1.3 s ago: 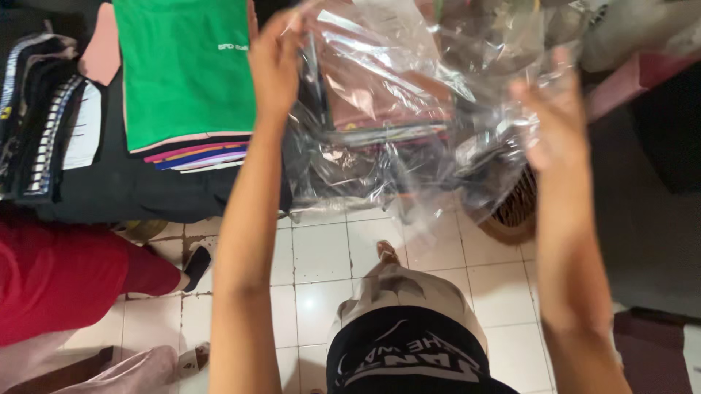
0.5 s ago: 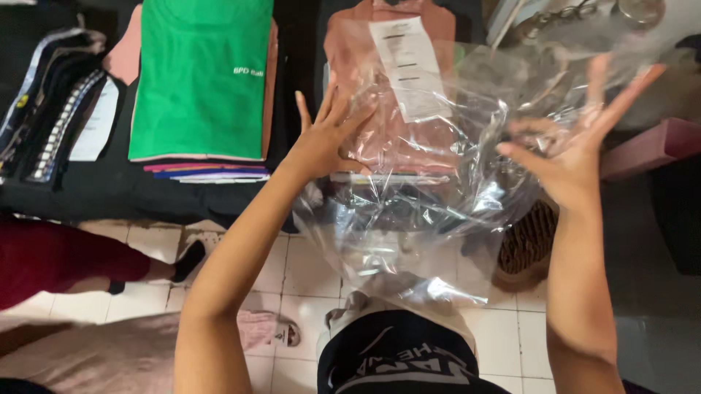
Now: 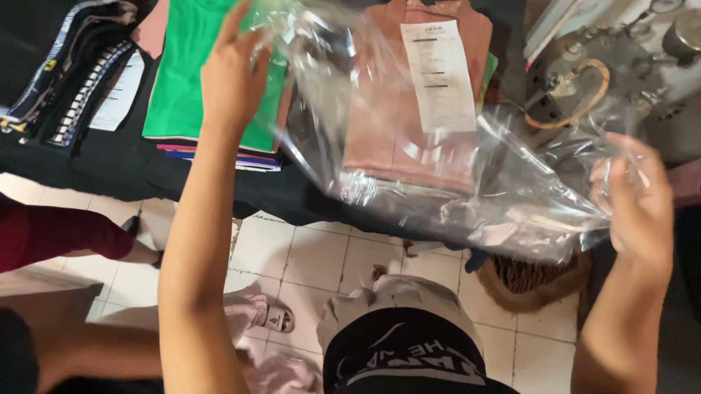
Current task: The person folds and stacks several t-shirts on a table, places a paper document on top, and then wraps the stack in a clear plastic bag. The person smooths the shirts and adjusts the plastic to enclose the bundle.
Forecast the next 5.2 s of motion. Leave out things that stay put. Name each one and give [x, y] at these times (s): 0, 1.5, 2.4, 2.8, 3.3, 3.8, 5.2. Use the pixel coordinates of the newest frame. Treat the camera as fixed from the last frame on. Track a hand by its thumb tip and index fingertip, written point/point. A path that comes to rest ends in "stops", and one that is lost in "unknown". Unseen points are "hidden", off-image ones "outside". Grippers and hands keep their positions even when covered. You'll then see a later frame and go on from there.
large clear plastic bag: [449, 159] [382, 123] [493, 160] [500, 162] [540, 157] [609, 164] [506, 332]
crumpled clear plastic bag: hidden [354, 28] outside [349, 7] outside [349, 16] [349, 16]
left hand: [267, 51]/[263, 33] [353, 43]/[363, 5] [378, 36]/[390, 18] [356, 70]/[363, 60] [348, 47]/[351, 45] [428, 133]/[432, 95] [387, 204]/[392, 174]
right hand: [604, 176]/[609, 146] [458, 165]/[424, 138] [558, 190]/[559, 169] [565, 194]/[577, 168] [584, 205]/[615, 175] [643, 221]/[674, 217] [617, 324]/[612, 313]

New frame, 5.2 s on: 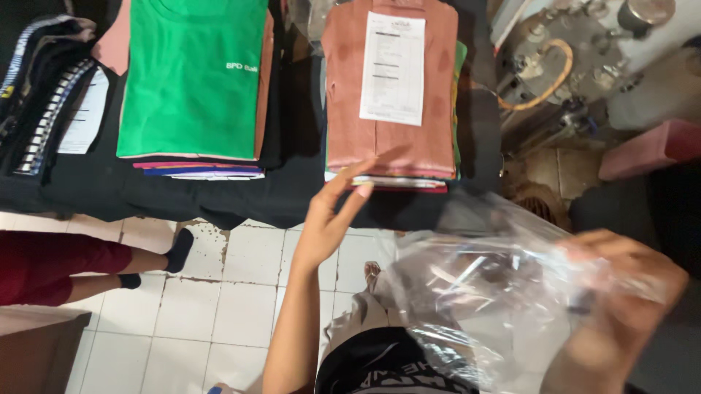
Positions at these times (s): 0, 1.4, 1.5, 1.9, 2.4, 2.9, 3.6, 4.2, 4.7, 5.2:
large clear plastic bag: [498, 301] [445, 304] [432, 319] [409, 293] [390, 271] [389, 256] [404, 190] [394, 173] [391, 178] [408, 202]
left hand: [372, 189]/[374, 159] [374, 237]/[388, 243] [383, 257]/[405, 255] [320, 246]/[314, 193] [294, 213]/[269, 169] [294, 224]/[273, 175] [278, 104]/[297, 116] [327, 107]/[331, 122] [320, 107]/[327, 116] [276, 152]/[293, 146]
right hand: [601, 280]/[595, 271] [464, 316]/[540, 243] [464, 322]/[538, 248] [480, 288]/[485, 251] [508, 221]/[505, 209] [499, 237]/[493, 226] [559, 121]/[544, 127] [457, 120]/[458, 120] [456, 119]/[456, 119] [535, 146]/[531, 146]

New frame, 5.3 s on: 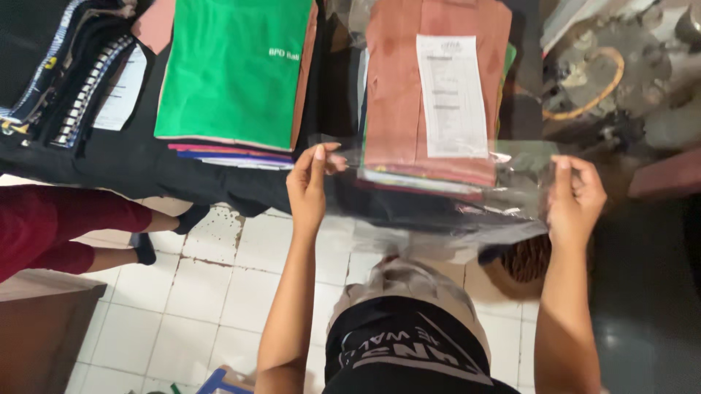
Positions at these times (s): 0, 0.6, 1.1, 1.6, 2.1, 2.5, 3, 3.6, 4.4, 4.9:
large clear plastic bag: [438, 202] [361, 228] [354, 240] [354, 231] [346, 209] [350, 212] [363, 222] [363, 227] [343, 203] [341, 188]
white paper receipt: [451, 96] [451, 96] [462, 98] [503, 104] [513, 104] [524, 109] [525, 100] [528, 80] [546, 77] [470, 36]
left hand: [320, 150]/[336, 146] [312, 172]/[326, 178] [337, 145]/[346, 150] [345, 165]/[342, 164] [349, 132]/[350, 131] [346, 135]/[347, 140] [361, 154]/[362, 156] [373, 157]/[361, 141] [339, 117]/[347, 112] [364, 114]/[359, 91]
right hand: [563, 165]/[557, 164] [481, 134]/[490, 121] [469, 128]/[487, 101] [492, 141]/[491, 130] [499, 144]/[495, 135] [502, 148]/[498, 139] [505, 137]/[501, 126] [504, 127]/[503, 116] [540, 117]/[538, 105] [492, 62]/[487, 55]

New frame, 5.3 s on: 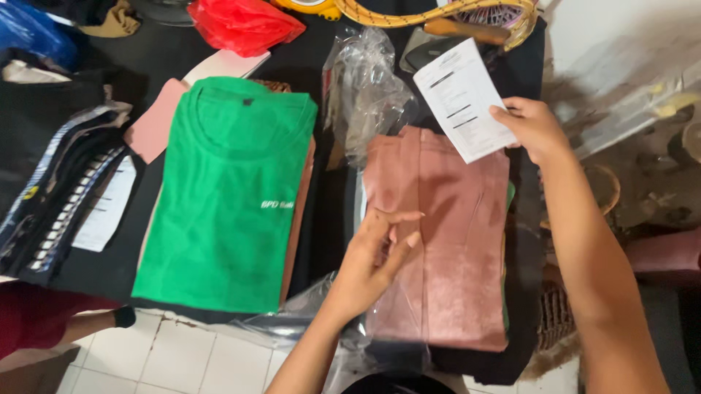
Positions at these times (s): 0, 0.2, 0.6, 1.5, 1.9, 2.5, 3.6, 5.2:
large clear plastic bag: [318, 328] [321, 300] [329, 319] [372, 389] outside outside [229, 372] outside
folded green t-shirt bundle: [228, 197] [228, 197] [228, 197] [228, 197] [228, 197] [228, 197] [236, 189] [610, 221]
left hand: [412, 240]/[414, 215] [410, 219]/[411, 199] [360, 220]/[370, 219] [369, 305]/[368, 297] [361, 314]/[367, 295] [358, 316]/[359, 308] [111, 302]/[207, 294] [456, 252]/[451, 201]
right hand: [493, 108]/[491, 107] [479, 97]/[479, 99] [499, 67]/[503, 70] [423, 351]/[438, 307] [437, 322]/[438, 293] [416, 336]/[423, 294] [267, 241]/[273, 226] outside

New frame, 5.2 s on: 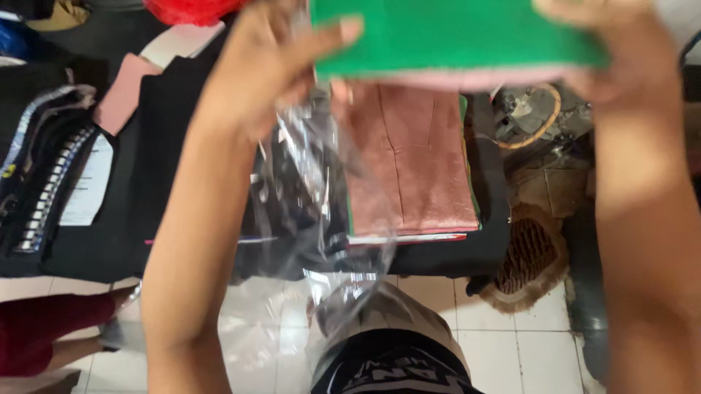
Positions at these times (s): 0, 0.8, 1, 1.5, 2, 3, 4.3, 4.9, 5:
large clear plastic bag: [301, 235] [328, 264] [294, 259] [295, 239] [315, 237] [289, 209] [307, 209] [356, 224] [359, 223]
folded green t-shirt bundle: [460, 33] [392, 114] [392, 120] [398, 131] [402, 126] [380, 118] stops
left hand: [337, 42]/[337, 24] [332, 148]/[341, 156] [332, 109]/[339, 140] [344, 85]/[346, 91] [355, 94]/[327, 70] [351, 118]/[335, 92] [331, 108]/[334, 91] [317, 209]/[323, 199] [314, 222]/[321, 214]
right hand: [539, 9]/outside [462, 112]/[448, 118] [456, 85]/[439, 94] [436, 71]/[435, 59] [446, 86]/[450, 71] [438, 102]/[454, 67] [352, 220]/[358, 158] [407, 210]/[403, 193] [413, 222]/[408, 208]

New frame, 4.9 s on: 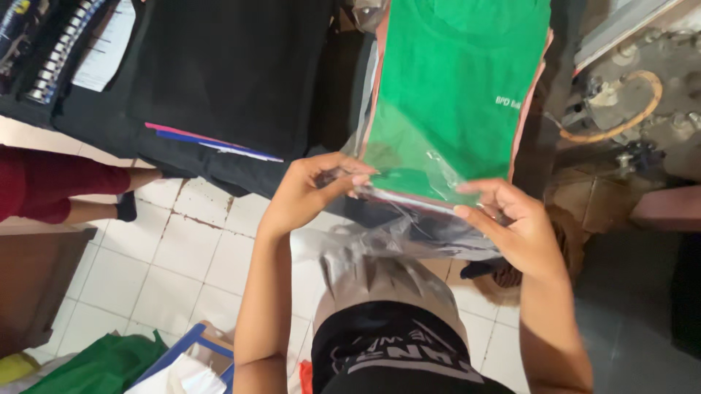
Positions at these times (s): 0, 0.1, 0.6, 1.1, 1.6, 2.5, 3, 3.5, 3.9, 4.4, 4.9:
large clear plastic bag: [400, 208] [403, 208] [350, 240] [284, 222] [250, 226] [177, 203] [131, 217] [206, 212] [299, 247] [323, 252] [332, 251]
folded black garment: [230, 63] [230, 63] [230, 63] [230, 63] [250, 56] [257, 55] [281, 57] outside [453, 82] [461, 85] [459, 73]
left hand: [364, 180]/[373, 170] [355, 192]/[365, 186] [329, 239]/[335, 201] [251, 166]/[258, 168] [212, 162]/[233, 168] [148, 101]/[163, 124] [58, 60]/[60, 52] outside [346, 136]/[345, 147] [366, 125]/[355, 114] [401, 149]/[371, 90]
right hand: [460, 210]/[462, 189] [462, 225]/[463, 209] [399, 252]/[398, 237] [300, 225]/[303, 208] [329, 138]/[326, 141] [278, 96]/[289, 58] [404, 31]/outside unknown

